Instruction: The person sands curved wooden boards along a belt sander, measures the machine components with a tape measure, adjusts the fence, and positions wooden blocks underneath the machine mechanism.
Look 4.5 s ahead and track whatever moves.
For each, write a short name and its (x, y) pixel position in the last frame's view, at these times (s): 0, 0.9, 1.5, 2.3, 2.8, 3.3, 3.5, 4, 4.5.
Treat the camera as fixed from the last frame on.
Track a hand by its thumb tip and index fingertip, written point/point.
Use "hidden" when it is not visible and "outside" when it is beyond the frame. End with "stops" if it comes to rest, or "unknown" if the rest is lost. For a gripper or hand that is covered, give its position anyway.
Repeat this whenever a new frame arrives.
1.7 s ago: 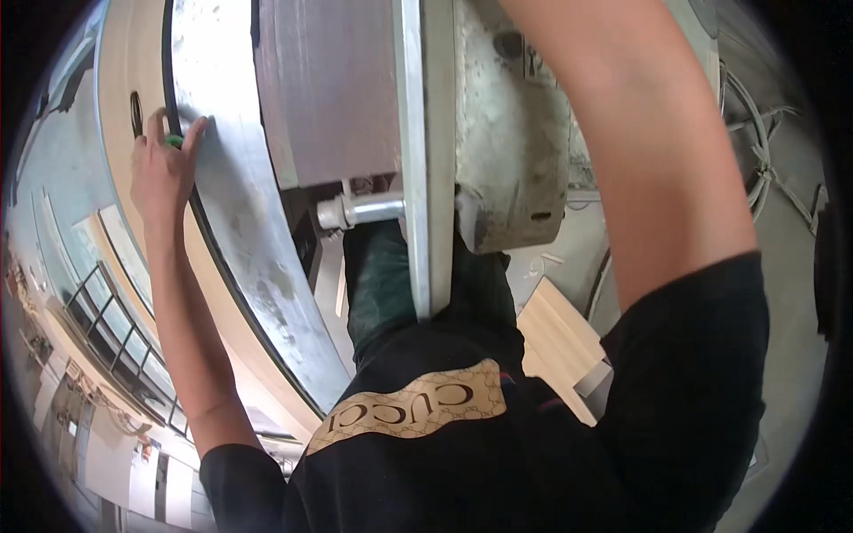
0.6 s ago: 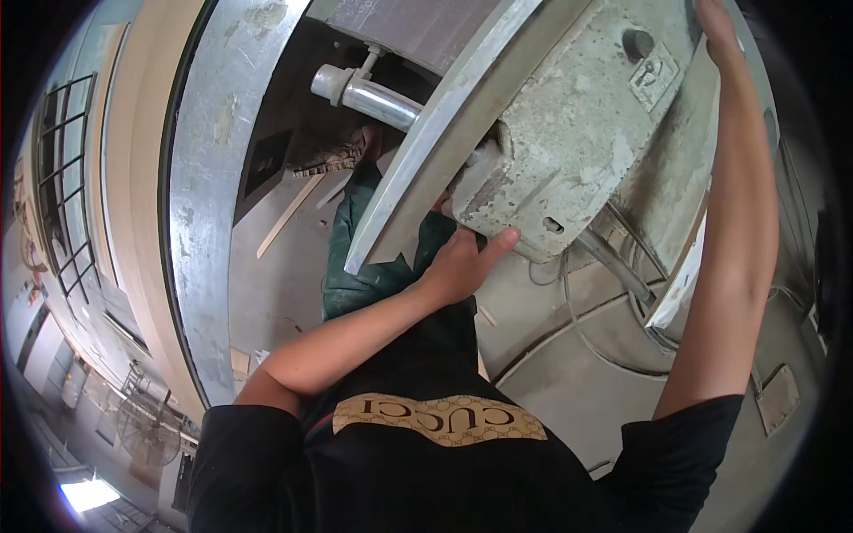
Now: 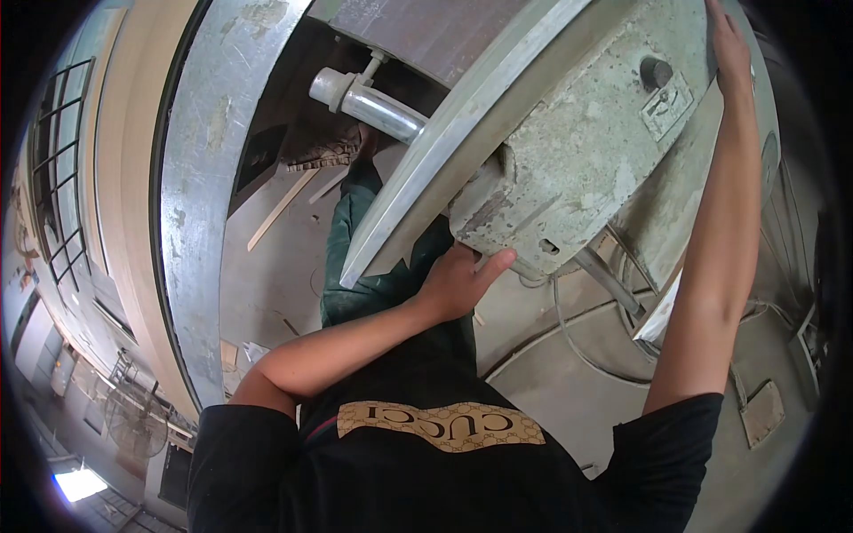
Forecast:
metal saw fence with cast base: (540, 107) (543, 54) (580, 40) (580, 40) (572, 56) (577, 56) stops
left hand: (510, 255)/(499, 229) (493, 291)/(473, 245) outside unknown

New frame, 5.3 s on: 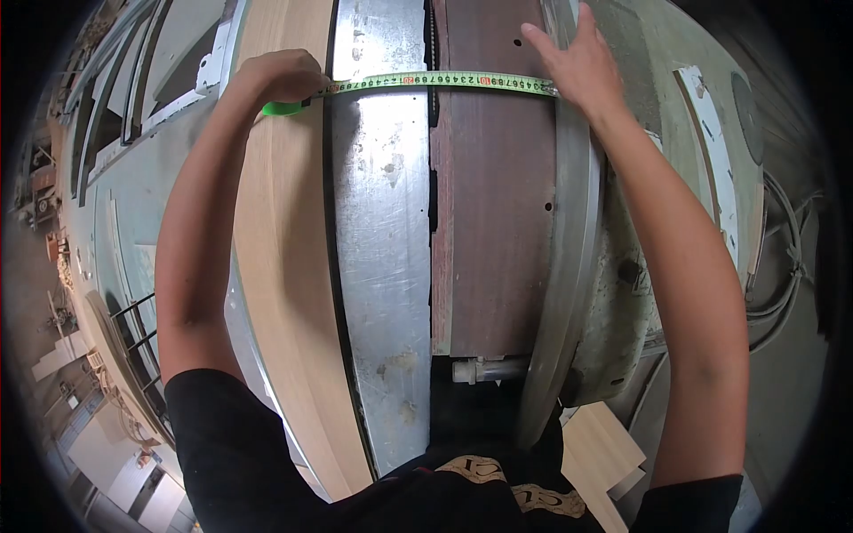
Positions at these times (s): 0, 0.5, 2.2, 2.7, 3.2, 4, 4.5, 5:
green tape measure: (284, 104) (338, 97) hidden hidden (284, 287) stops
metal saw fence with cast base: (584, 216) hidden hidden hidden (554, 267) (569, 288) stops
left hand: (321, 80)/(310, 86) (376, 73)/(368, 80) unknown

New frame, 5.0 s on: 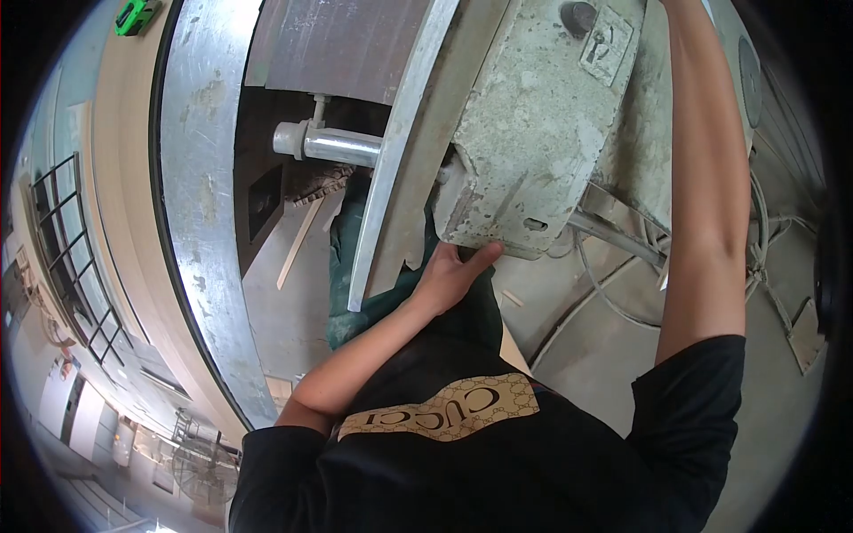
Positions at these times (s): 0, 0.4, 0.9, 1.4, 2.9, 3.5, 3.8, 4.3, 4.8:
green tape measure: (133, 17) (133, 17) (133, 17) (152, 6) hidden hidden hidden hidden hidden
metal saw fence with cast base: (480, 60) (479, 52) (487, 19) outside outside outside stops
left hand: (498, 246)/(491, 226) (498, 248)/(492, 231) (191, 127)/(220, 55) (157, 2)/outside unknown

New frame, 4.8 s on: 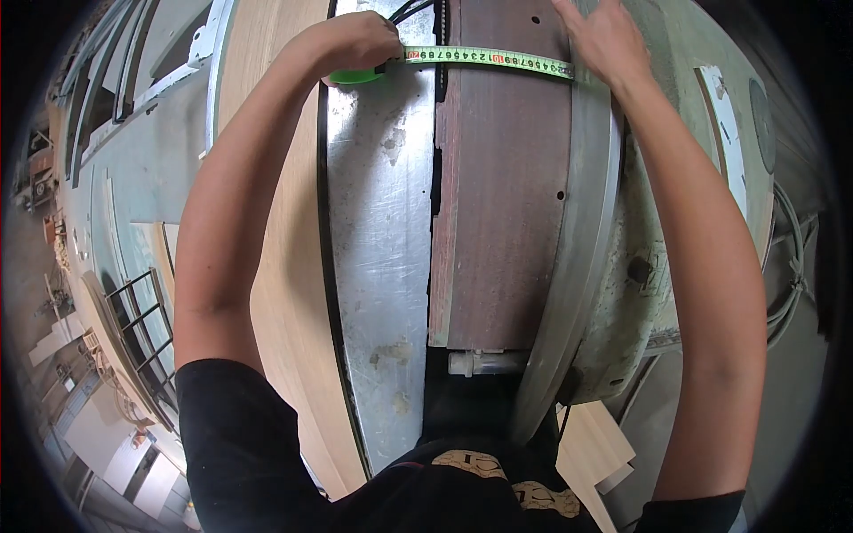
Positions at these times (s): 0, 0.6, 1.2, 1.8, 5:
green tape measure: (355, 73) (352, 69) (354, 67) (355, 68) (344, 348)
metal saw fence with cast base: (596, 212) (596, 212) (597, 212) (597, 212) (566, 257)
left hand: (385, 52)/(389, 52) (376, 48)/(386, 45) (379, 47)/(390, 44) (381, 48)/(390, 47) (597, 421)/(572, 395)
right hand: outside outside (563, 0)/outside (565, 1)/outside (650, 139)/(664, 110)

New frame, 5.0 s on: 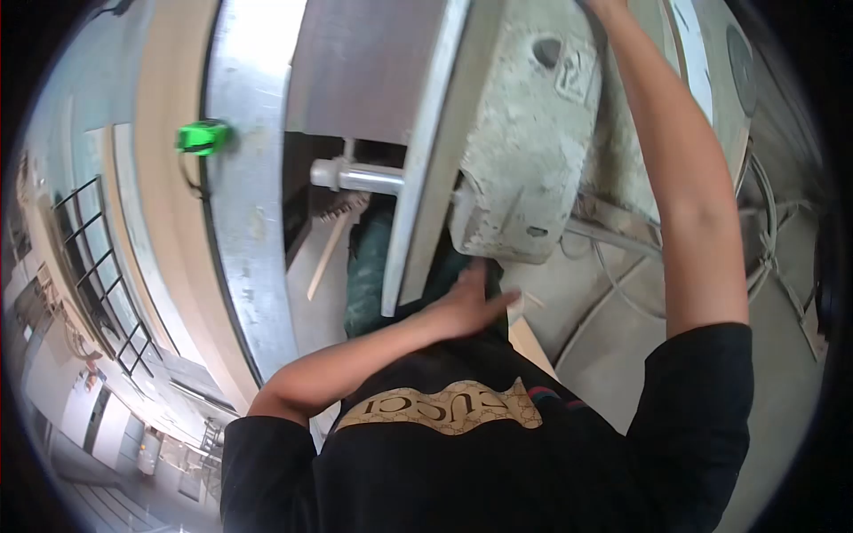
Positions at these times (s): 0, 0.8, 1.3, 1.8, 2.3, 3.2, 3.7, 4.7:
green tape measure: (203, 137) (228, 109) (256, 61) (247, 35) (195, 47) outside outside outside
metal saw fence with cast base: (473, 80) outside outside outside outside (503, 29) (506, 30) (511, 33)
left hand: (512, 292)/(481, 258) (217, 124)/(211, 83) (248, 36)/(278, 12) (244, 35)/outside (193, 40)/(200, 5) outside outside outside
right hand: outside (201, 119)/(231, 90) (274, 5)/(258, 48) (201, 14)/outside (266, 14)/(298, 0) unknown

